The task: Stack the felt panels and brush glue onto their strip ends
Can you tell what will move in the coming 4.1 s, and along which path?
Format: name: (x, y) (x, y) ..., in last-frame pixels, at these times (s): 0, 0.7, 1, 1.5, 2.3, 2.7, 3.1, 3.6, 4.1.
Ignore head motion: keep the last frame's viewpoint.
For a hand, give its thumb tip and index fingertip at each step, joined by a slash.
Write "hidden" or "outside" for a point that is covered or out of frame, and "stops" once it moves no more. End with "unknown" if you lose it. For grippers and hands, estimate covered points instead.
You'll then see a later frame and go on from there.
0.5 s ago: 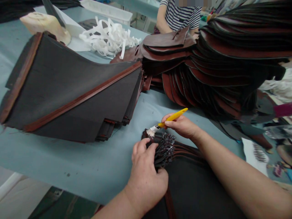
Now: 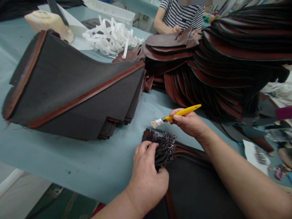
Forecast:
yellow-handled glue brush: (175, 116) (177, 119) (168, 118) (174, 116) (168, 119) (169, 117) (162, 117) (166, 117) (167, 117)
right hand: (171, 118)/(169, 115) (180, 116)/(176, 117) (166, 122)/(164, 119) (171, 117)/(170, 115) (171, 116)/(168, 116) (170, 115)/(168, 116) (162, 119)/(161, 117) (165, 118)/(163, 116) (166, 118)/(165, 116)

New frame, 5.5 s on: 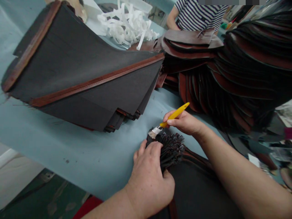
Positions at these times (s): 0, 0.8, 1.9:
yellow-handled glue brush: (169, 120) (170, 113) (177, 115)
right hand: (168, 121)/(166, 120) (163, 110)/(172, 114) (165, 115)/(174, 118)

